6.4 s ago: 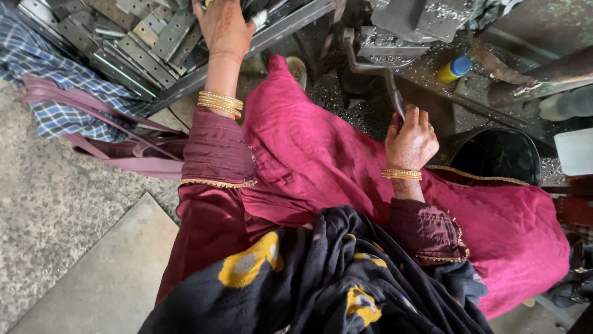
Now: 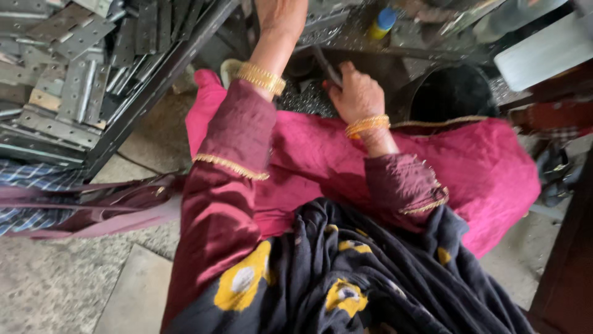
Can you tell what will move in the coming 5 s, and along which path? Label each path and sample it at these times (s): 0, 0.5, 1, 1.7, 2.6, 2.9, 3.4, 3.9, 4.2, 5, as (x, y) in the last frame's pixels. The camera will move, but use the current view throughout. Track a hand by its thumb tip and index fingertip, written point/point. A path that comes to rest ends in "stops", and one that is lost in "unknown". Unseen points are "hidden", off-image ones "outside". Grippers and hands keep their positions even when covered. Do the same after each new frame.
bent metal lever handle: (318, 52) (318, 47) (323, 52) (327, 51) (328, 57) (337, 64) (381, 66) (376, 60) (364, 64) (339, 54)
right hand: (329, 83)/(343, 70) (330, 85)/(347, 80) (334, 91)/(347, 89) (334, 95)/(347, 93) (339, 104)/(354, 98) (356, 107)/(363, 100) (371, 101)/(382, 89) (368, 94)/(375, 88) (367, 94)/(375, 90) (372, 87)/(378, 83)

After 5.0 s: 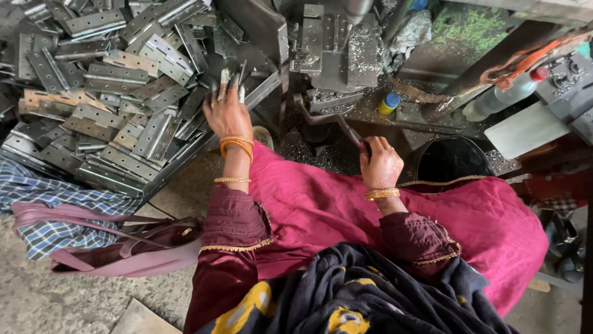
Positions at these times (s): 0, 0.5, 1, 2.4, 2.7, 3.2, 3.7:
left hand: (238, 101)/(235, 84) (239, 99)/(244, 80) (239, 100)/(239, 82) (245, 104)/(247, 81) (244, 106)/(246, 85) (245, 106)/(245, 86) (243, 103)/(244, 80)

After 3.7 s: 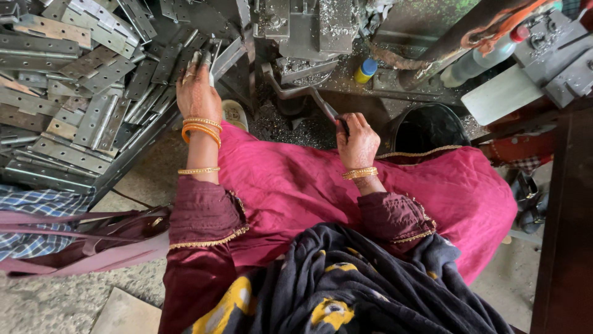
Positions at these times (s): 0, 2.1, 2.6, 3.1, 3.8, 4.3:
bent metal lever handle: (313, 91) (312, 98) (311, 100) (316, 98) (317, 100) (312, 103)
steel hinge: (209, 52) hidden hidden hidden (297, 13) hidden
left hand: (208, 84)/(206, 57) (293, 42)/(289, 47) (291, 42)/(289, 46) unknown
right hand: (340, 122)/(343, 119) (322, 135)/(335, 133) (323, 136)/(337, 135) (329, 133)/(338, 123) (332, 132)/(336, 126) (328, 137)/(338, 122)

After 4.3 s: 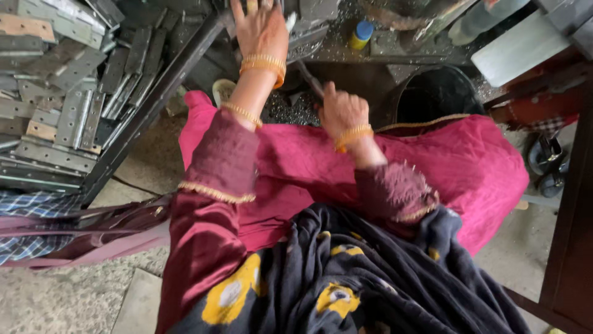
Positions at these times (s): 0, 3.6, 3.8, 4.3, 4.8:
right hand: (322, 104)/(332, 87) (316, 104)/(319, 99) (317, 104)/(320, 99) (317, 111)/(328, 88) (321, 111)/(333, 105)

